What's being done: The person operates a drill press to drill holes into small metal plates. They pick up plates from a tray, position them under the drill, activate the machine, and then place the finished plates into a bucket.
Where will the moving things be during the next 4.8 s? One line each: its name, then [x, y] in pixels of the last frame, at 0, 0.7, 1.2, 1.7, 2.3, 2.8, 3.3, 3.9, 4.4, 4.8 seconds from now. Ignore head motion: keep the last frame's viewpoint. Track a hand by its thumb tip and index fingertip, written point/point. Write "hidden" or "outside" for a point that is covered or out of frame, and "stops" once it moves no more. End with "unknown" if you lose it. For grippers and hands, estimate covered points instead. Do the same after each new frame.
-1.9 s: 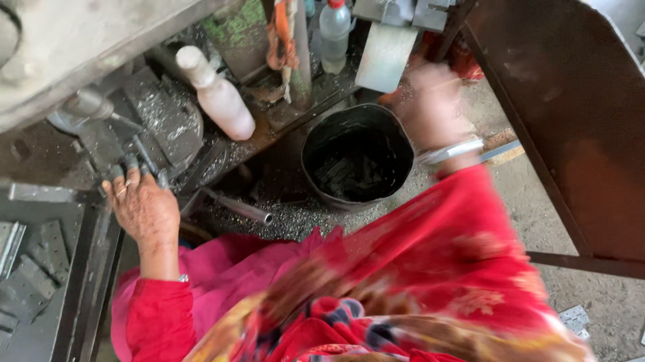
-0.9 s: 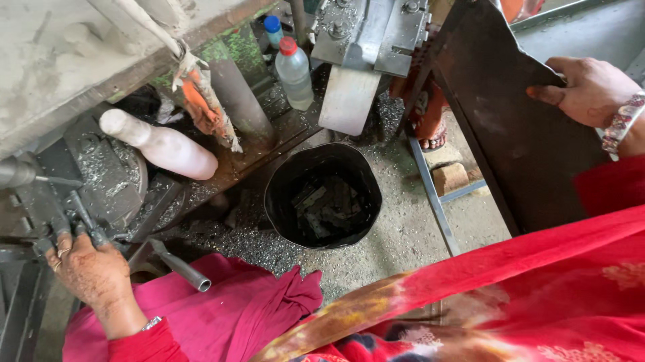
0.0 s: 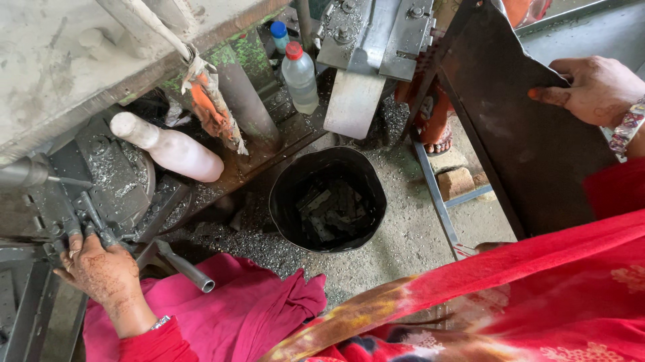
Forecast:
right hand: [532, 96]/[557, 89] [526, 94]/[550, 79] [522, 94]/[547, 75] [519, 96]/[545, 83] [519, 95]/[549, 77] [521, 98]/[550, 82] [527, 90]/[554, 81] [518, 94]/[547, 76] stops

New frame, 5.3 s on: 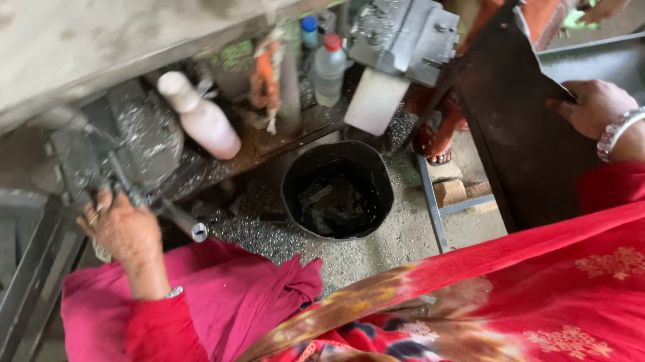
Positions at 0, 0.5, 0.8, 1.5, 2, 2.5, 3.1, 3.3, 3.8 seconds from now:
bent metal drill press lever: [182, 219] [182, 219] [182, 219] [168, 202] [205, 186] [187, 193] stops
steel hinge with holes: [118, 173] [158, 159] [122, 185] [125, 181] [141, 177] [140, 184] stops
left hand: [135, 198]/[123, 193] [171, 186]/[161, 174] [140, 213]/[128, 203] [139, 214]/[133, 203] [157, 209]/[141, 198] [155, 211]/[140, 202] [162, 213]/[143, 203] [161, 215]/[141, 203] [147, 217]/[134, 201]

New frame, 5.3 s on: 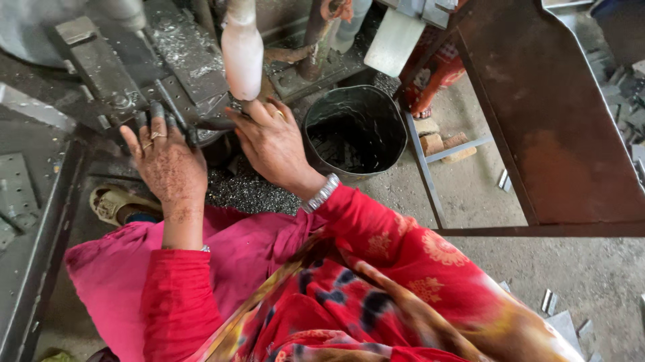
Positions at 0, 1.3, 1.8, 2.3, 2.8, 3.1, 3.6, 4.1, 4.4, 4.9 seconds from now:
bent metal drill press lever: [216, 125] [232, 158] [234, 157] [235, 151] [240, 169] [227, 171] [220, 148] [207, 136] stops
steel hinge with holes: [169, 104] [139, 93] [144, 90] hidden hidden hidden hidden hidden hidden hidden
dull steel hinge with holes: [12, 187] [12, 187] [12, 187] [12, 187] [12, 187] [12, 187] [12, 187] [7, 186] [4, 192] outside
left hand: [188, 141]/[170, 129] [153, 108]/[138, 101] [151, 106]/[136, 90] unknown
right hand: [241, 135]/[228, 111] [242, 178]/[253, 163] [243, 176]/[255, 161] [242, 172]/[256, 159] [244, 183]/[255, 170] [246, 191]/[250, 170] [233, 161]/[242, 154] [211, 129]/[223, 126] [207, 132]/[217, 130] [209, 138]/[219, 130]

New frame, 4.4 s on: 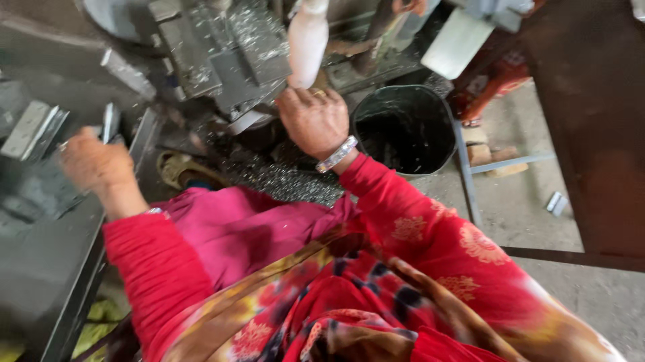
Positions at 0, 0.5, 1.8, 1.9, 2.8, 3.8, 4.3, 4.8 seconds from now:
bent metal drill press lever: [268, 109] [271, 108] hidden hidden [275, 124] [288, 127] [286, 133] [289, 137]
dull steel hinge with holes: [108, 124] [82, 105] [254, 98] [261, 97] [223, 64] [230, 51] [234, 64] [239, 76]
left hand: [109, 144]/[96, 138] [92, 97]/[46, 81] [256, 101]/[264, 88] [254, 103]/[263, 90] [241, 86]/[222, 76] [227, 67]/[219, 56] [218, 55]/[210, 44] unknown
right hand: [278, 103]/[287, 102] [278, 109]/[288, 102] [282, 108]/[276, 86] [290, 97]/[283, 78] [285, 141]/[295, 124] [291, 152]/[306, 140] [294, 148]/[306, 135] [293, 156]/[305, 143]

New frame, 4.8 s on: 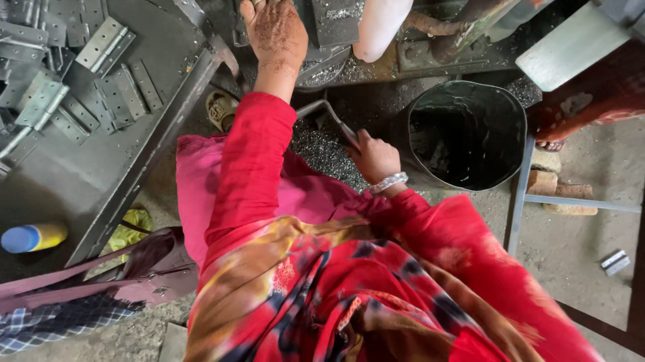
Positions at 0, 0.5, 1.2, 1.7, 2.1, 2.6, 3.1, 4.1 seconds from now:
bent metal drill press lever: [344, 128] [331, 104] [328, 100] [321, 108] [322, 111] [332, 127] stops
dull steel hinge with holes: [307, 56] [308, 71] [300, 48] [293, 45] [287, 35] [291, 34] [294, 28] [287, 19]
right hand: [343, 148]/[359, 138] [336, 104]/[349, 97] [334, 101]/[346, 100] [332, 109]/[344, 103] [335, 121]/[350, 115] [336, 149]/[354, 139] [336, 150]/[354, 140] [335, 152]/[353, 145]

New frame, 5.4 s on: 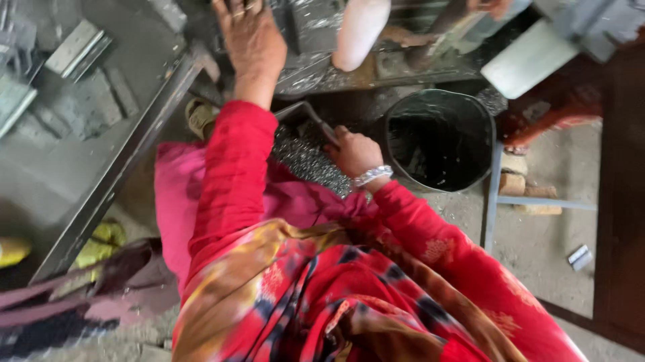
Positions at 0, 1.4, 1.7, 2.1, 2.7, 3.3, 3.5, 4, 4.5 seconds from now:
bent metal drill press lever: [322, 126] [321, 92] [323, 94] [324, 97] [321, 96] [307, 102] [306, 102] [312, 104] [317, 106]
shiny steel hinge with holes: [78, 50] [108, 38] [133, 51] [117, 57] [132, 64] [171, 8] [245, 17] [279, 22] [273, 15]
left hand: [265, 22]/[261, 4] [153, 53]/[113, 38] [156, 58]/[135, 47] [126, 73]/[104, 61] [101, 49]/[97, 47] [173, 29]/[174, 1] [253, 56]/[263, 40] [293, 59]/[277, 41] [285, 52]/[269, 39]
right hand: [323, 149]/[339, 137] [336, 98]/[342, 96] [335, 102]/[341, 99] [335, 108]/[341, 105] [334, 106]/[340, 103] [326, 110]/[331, 107] [326, 113]/[329, 107] [323, 125]/[337, 107] [321, 128]/[336, 106]

